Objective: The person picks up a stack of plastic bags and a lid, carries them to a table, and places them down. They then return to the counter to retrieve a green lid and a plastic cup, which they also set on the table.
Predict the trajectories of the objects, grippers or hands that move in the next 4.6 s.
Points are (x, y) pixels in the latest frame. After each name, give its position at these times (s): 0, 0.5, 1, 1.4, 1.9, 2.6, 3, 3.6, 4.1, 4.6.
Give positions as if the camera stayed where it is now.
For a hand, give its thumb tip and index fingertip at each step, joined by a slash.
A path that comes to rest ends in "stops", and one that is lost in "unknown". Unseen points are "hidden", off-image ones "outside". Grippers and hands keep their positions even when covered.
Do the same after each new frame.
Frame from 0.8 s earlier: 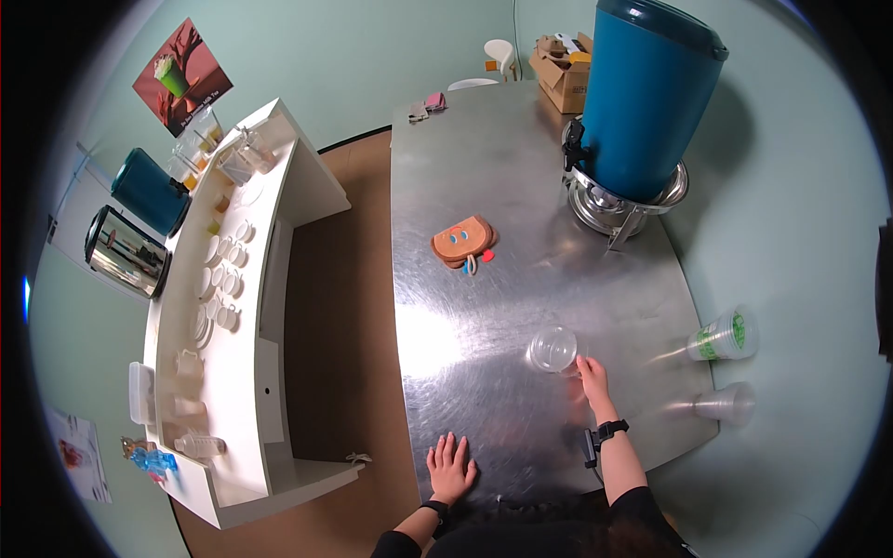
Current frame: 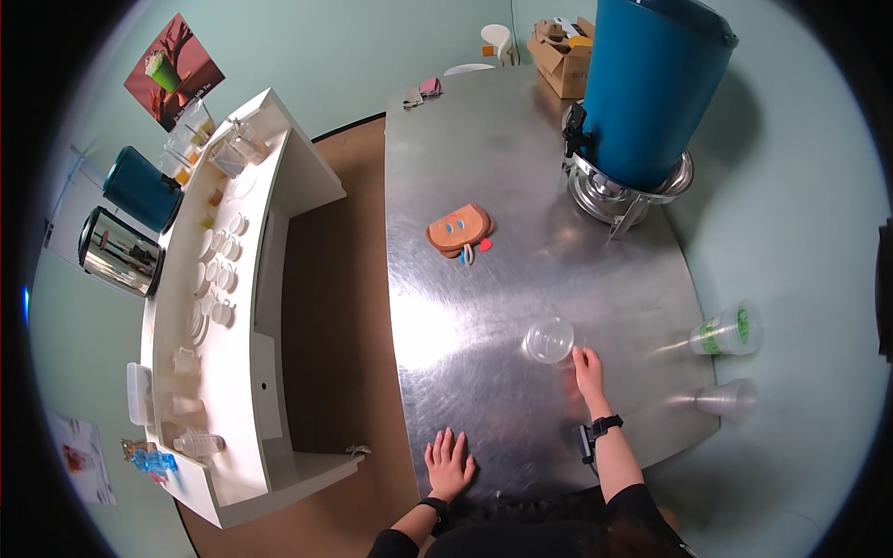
stack of clear plastic lids: (548, 340) (548, 340) (548, 340) (548, 340) (551, 335) (561, 380) (544, 406) (495, 437) (477, 460) (417, 501)
stack of green-printed plastic cups: (724, 333) (724, 333) (724, 333) (724, 333) (724, 333) (724, 333) (724, 333) (729, 324) (709, 340) (621, 504)
single clear plastic lid: hidden (556, 355) (559, 372) (553, 329) hidden hidden hidden hidden hidden hidden
left hand: (470, 458)/(461, 437) (470, 458)/(461, 436) (470, 459)/(462, 437) (494, 410)/(475, 384) (544, 323)/(517, 314) (558, 369)/(534, 362) (524, 390)/(525, 386) (456, 417)/(467, 402) (432, 439)/(451, 421) (387, 463)/(419, 456)
right hand: (575, 349)/(575, 356) (570, 356)/(569, 361) (574, 368)/(569, 371) (569, 331)/(569, 341) (565, 327)/(576, 326) (562, 371)/(567, 376) (608, 377)/(618, 375) (710, 331)/(741, 348) (687, 355)/(719, 352) (573, 528)/(610, 512)

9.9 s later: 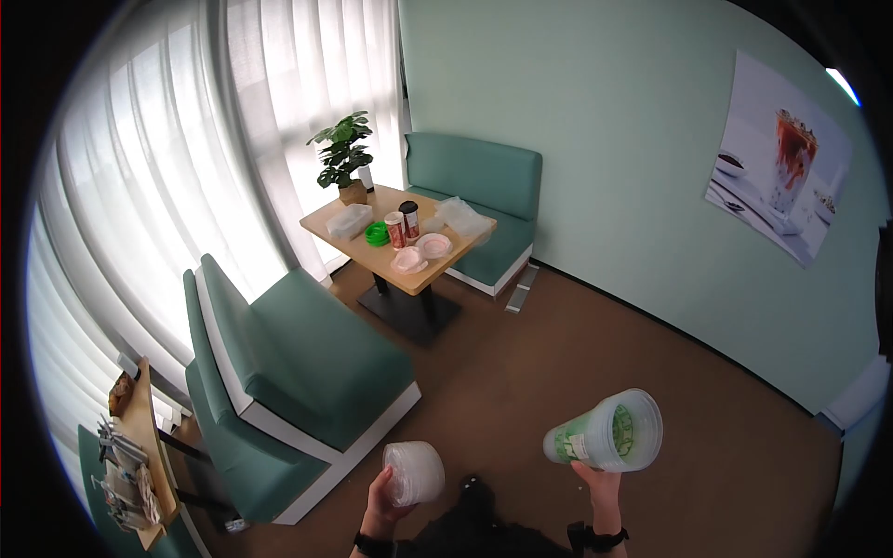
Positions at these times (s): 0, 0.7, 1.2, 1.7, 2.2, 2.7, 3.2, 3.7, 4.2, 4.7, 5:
stack of clear plastic lids: (414, 473) (435, 371) (471, 306) (450, 256) (420, 216) (413, 211) (411, 222) (418, 173) (426, 180) (409, 223) (410, 220)
stack of green-printed plastic cups: (607, 434) (580, 314) (593, 237) (547, 203) (470, 162) (395, 184) (380, 201) stops
left hand: (386, 466)/(412, 455) (412, 362)/(431, 359) (452, 300)/(462, 299) (434, 248)/(443, 251) (408, 211)/(412, 216) (401, 205)/(401, 213) (400, 215)/(400, 228) (416, 173)/(409, 181) (425, 182)/(421, 195) (419, 214)/(418, 221) (415, 217)/(414, 225)
right hand: (577, 463)/(601, 431) (559, 344)/(577, 321) (581, 265)/(589, 246) (539, 226)/(543, 212) (466, 180)/(466, 173) (400, 196)/(398, 187) (387, 212)/(386, 201) (425, 155)/(418, 166) (426, 176)/(422, 180) (409, 222)/(403, 218) (410, 218)/(408, 215)

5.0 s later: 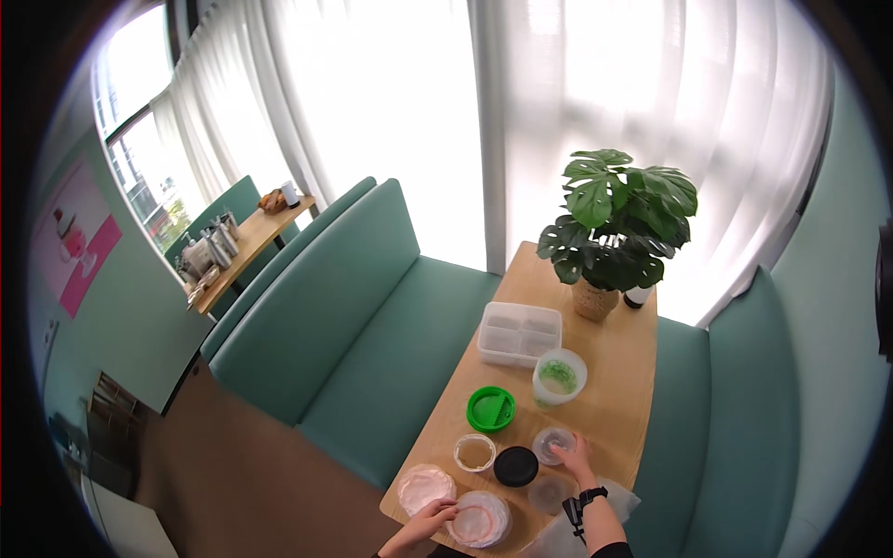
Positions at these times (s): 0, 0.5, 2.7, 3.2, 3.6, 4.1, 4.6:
left hand: (452, 509)/(456, 503) (407, 525)/(412, 522) outside (156, 550)/(162, 553) unknown
right hand: (553, 448)/(571, 433) (588, 438)/(597, 433) (178, 501)/(180, 504) (153, 469)/(156, 472) unknown

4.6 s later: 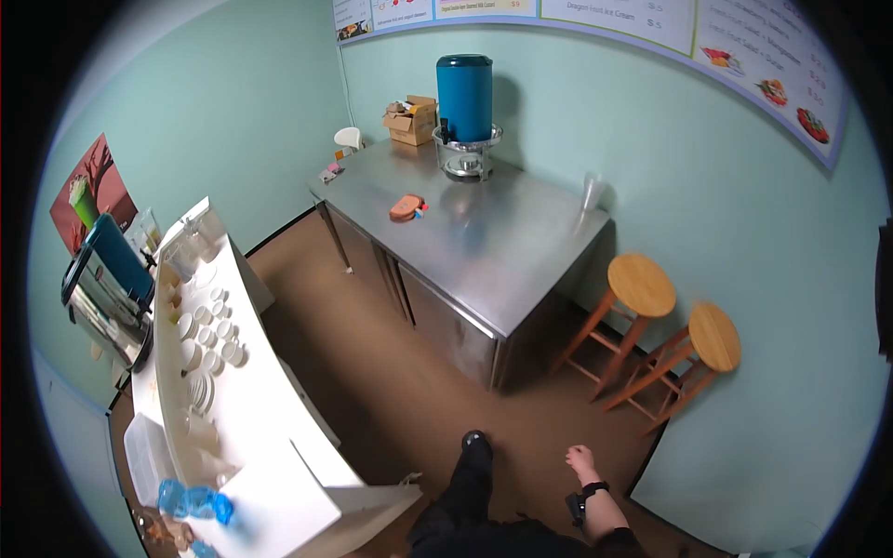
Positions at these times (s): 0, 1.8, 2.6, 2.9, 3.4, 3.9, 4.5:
stack of plain clear plastic cups: (593, 191) (594, 186) (558, 225) (528, 258) (446, 468) outside hidden
left hand: (395, 531)/(400, 536) (484, 412)/(477, 416) (501, 422)/(508, 427) (524, 488)/(530, 489) (563, 542)/(564, 537) outside outside
right hand: (569, 449)/(568, 450) (584, 204)/(602, 203) (547, 254)/(551, 243) (521, 293)/(520, 278) (467, 476)/(428, 467) outside unknown

